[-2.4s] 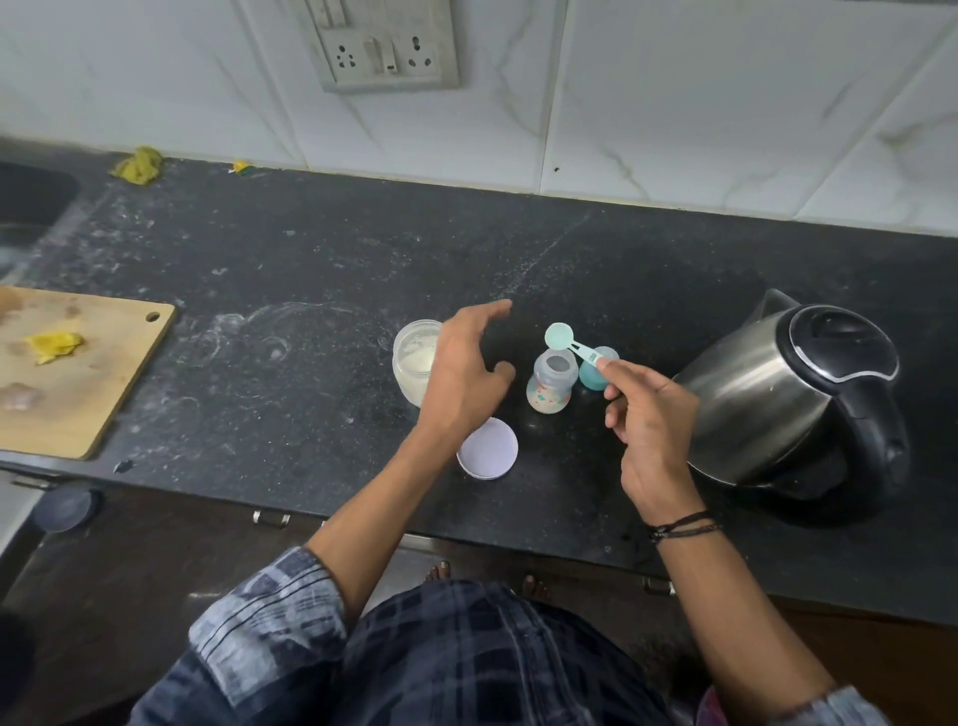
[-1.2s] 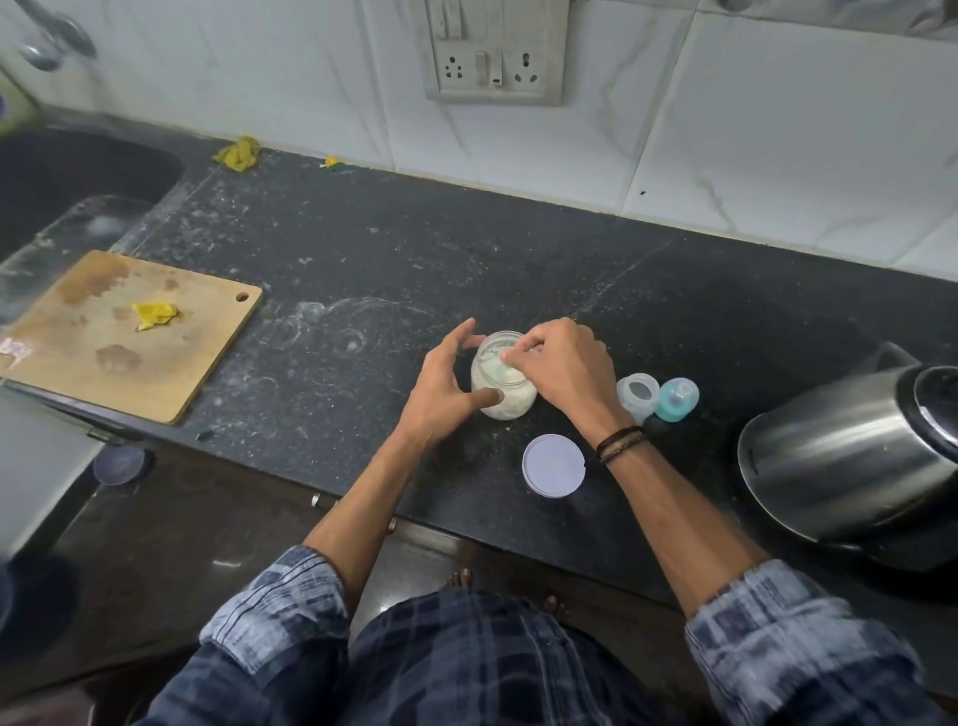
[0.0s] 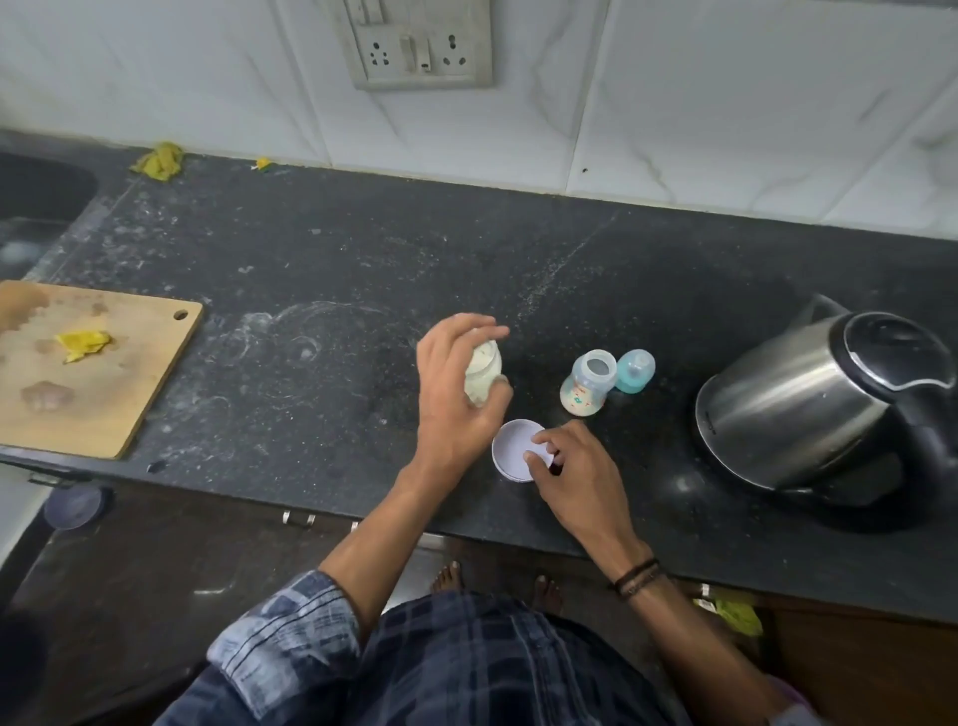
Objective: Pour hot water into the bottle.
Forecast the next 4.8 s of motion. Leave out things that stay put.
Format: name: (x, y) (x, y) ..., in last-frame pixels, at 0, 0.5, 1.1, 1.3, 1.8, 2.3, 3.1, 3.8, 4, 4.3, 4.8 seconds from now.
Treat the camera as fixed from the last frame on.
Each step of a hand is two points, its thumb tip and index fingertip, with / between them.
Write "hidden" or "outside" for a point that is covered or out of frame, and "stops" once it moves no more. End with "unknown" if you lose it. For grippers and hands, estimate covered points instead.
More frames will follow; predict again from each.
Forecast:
steel electric kettle: (820, 404) (820, 404) (820, 404) (820, 404) (825, 401) (829, 410) (777, 405) (749, 391) (738, 389) (733, 387) (730, 389)
left hand: (494, 381)/(500, 335) (603, 423)/(590, 356) (612, 405)/(579, 339) (609, 401)/(578, 341) (618, 403)/(592, 347) (618, 405)/(610, 361) (620, 409)/(609, 360) (600, 394)/(594, 341) (597, 396)/(595, 344) (591, 394)/(588, 345) (588, 399)/(586, 350)
right hand: (531, 456)/(535, 443) (625, 449)/(632, 441) (852, 434)/(863, 428) (870, 426)/(934, 414) (876, 418)/(934, 420) (889, 415)/(954, 399) (827, 398)/(846, 344) (767, 368)/(774, 318) (740, 362)/(753, 314) (733, 358)/(742, 311) (722, 358)/(736, 314)

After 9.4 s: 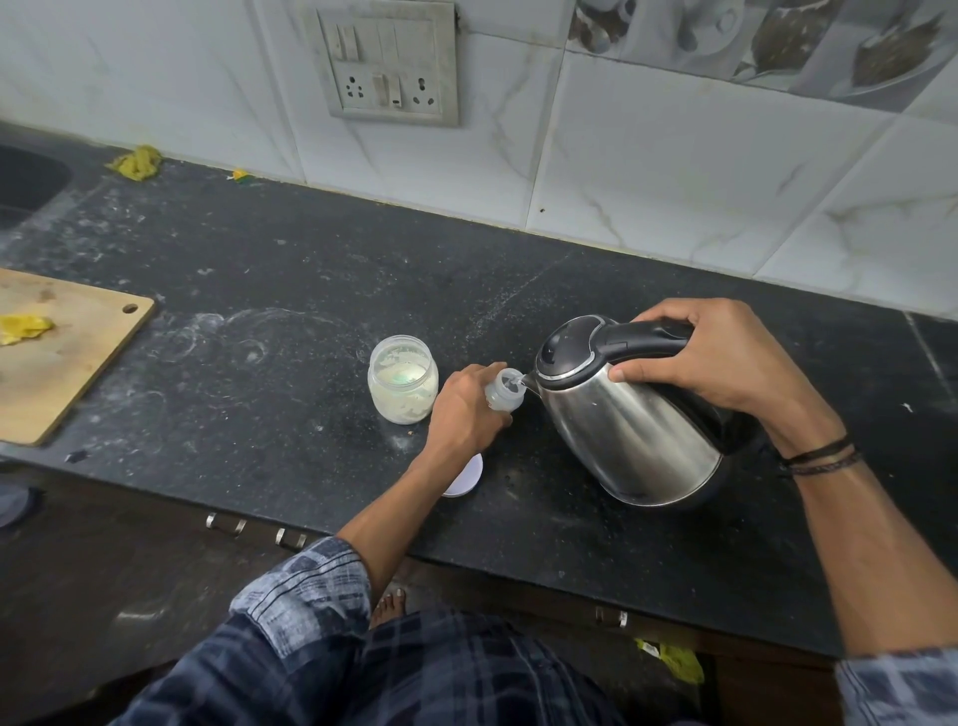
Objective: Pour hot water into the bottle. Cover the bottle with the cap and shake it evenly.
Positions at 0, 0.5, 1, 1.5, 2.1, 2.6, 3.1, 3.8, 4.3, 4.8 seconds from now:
clear baby bottle: (504, 392) (505, 392) (506, 394) (511, 397) (526, 401) (533, 410) stops
steel electric kettle: (630, 410) (629, 411) (631, 411) (637, 413) (664, 420) (711, 450) (728, 455) (735, 453) (733, 453) (742, 458)
left hand: (507, 417)/(507, 376) (508, 419)/(508, 379) (512, 422)/(509, 375) (524, 422)/(518, 373) (539, 426)/(532, 375) (548, 437)/(542, 389) (545, 442)/(539, 396) stops
right hand: (609, 372)/(623, 337) (606, 374)/(622, 338) (609, 375)/(624, 338) (621, 377)/(636, 340) (675, 396)/(688, 351) (771, 448)/(816, 417) (773, 470)/(825, 463) (770, 466)/(824, 467) (773, 465)/(827, 472) (689, 486)/(730, 484)

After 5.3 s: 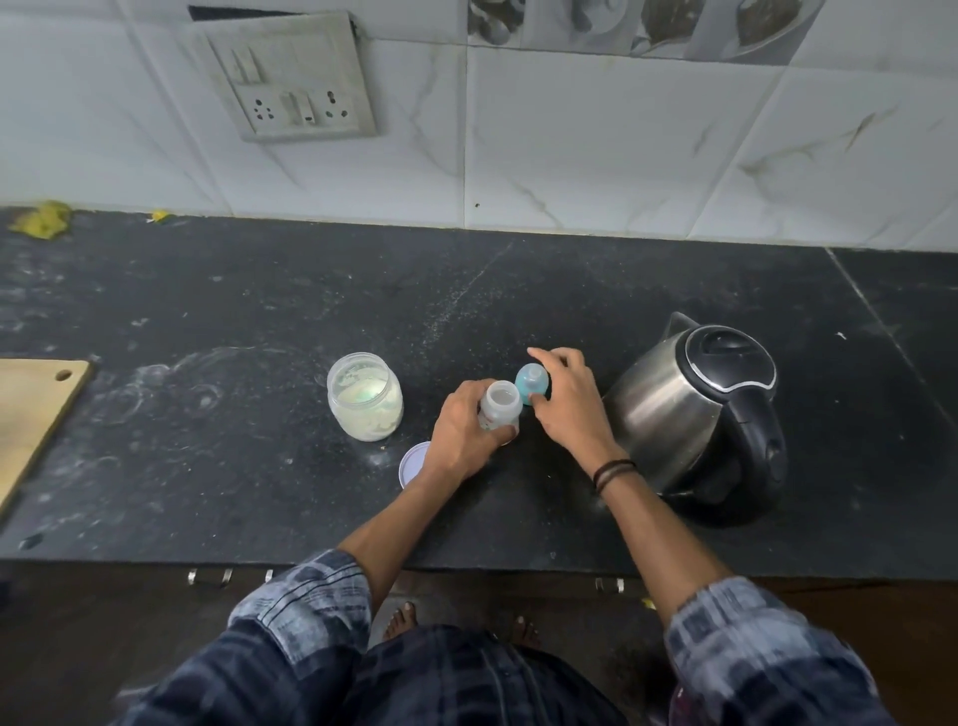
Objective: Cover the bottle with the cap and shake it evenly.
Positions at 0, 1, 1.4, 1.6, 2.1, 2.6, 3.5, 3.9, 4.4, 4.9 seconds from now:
teal bottle cap with clear cover: (531, 383) (541, 369) (514, 385) (509, 385) stops
right hand: (538, 399)/(535, 351) (539, 383)/(540, 341) (515, 399)/(509, 356) (508, 400)/(499, 356) (496, 401)/(497, 354) (487, 410)/(504, 347) (499, 414)/(511, 349) (499, 414)/(511, 356) (485, 411)/(516, 338) (497, 404)/(504, 355)

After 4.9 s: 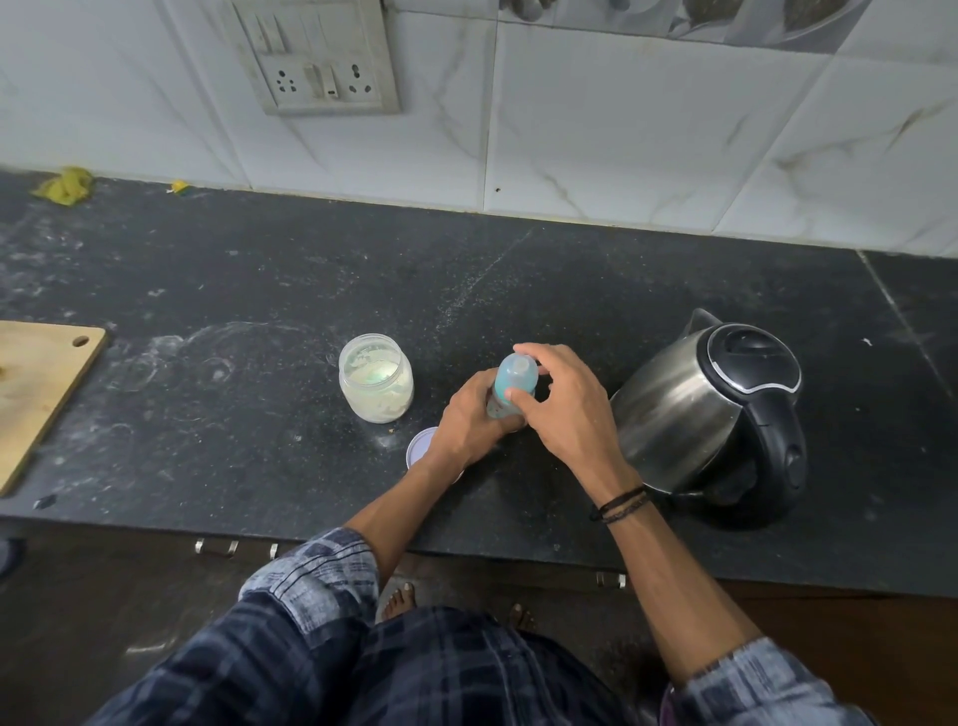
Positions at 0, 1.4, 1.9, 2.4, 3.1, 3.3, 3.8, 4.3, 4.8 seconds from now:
right hand: (509, 393)/(519, 344) (500, 406)/(510, 347) (500, 408)/(510, 352) (498, 404)/(506, 349) (504, 407)/(513, 357) (502, 408)/(514, 360) (498, 408)/(518, 364) (493, 404)/(523, 370) (490, 403)/(525, 373)

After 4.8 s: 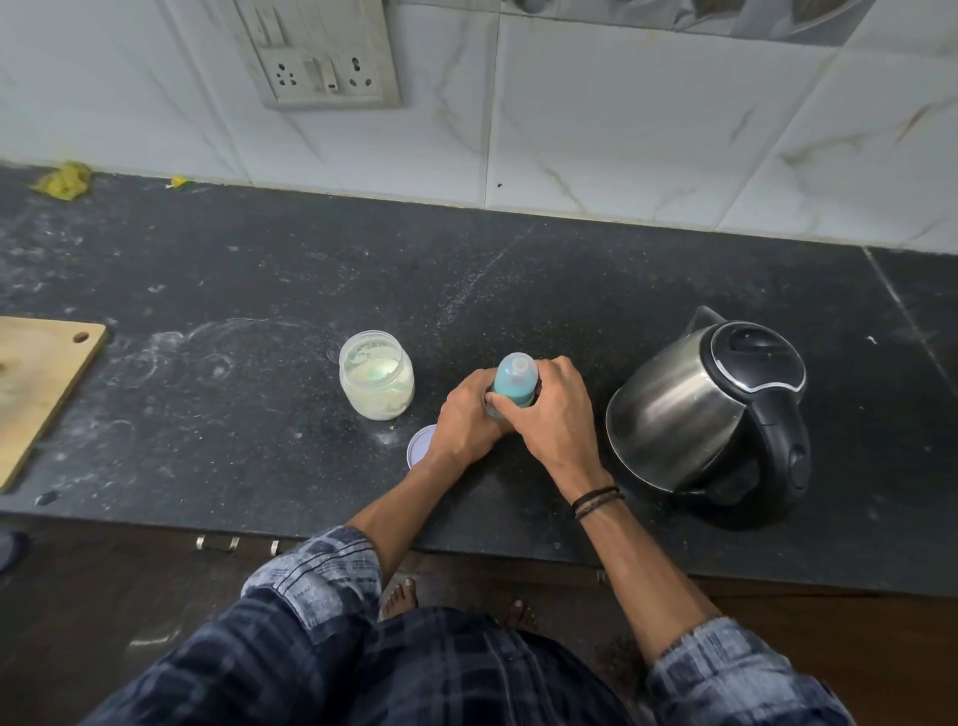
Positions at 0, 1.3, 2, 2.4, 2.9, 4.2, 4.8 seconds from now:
clear baby bottle: (501, 406) (534, 380) (585, 331) (548, 347) (562, 333) (568, 336) (584, 328)
teal bottle cap with clear cover: (515, 377) (600, 327) (672, 296) (615, 293) (637, 291) (636, 278) (665, 284)
left hand: (522, 414)/(512, 381) (490, 424)/(474, 411) (466, 411)/(470, 410) (456, 408)/(467, 411) (457, 411)/(466, 412) stops
right hand: (491, 400)/(526, 370) (550, 354)/(626, 296) (596, 315)/(683, 277) (574, 310)/(645, 270) (598, 295)/(656, 276) (602, 289)/(667, 257) (615, 292)/(678, 270)

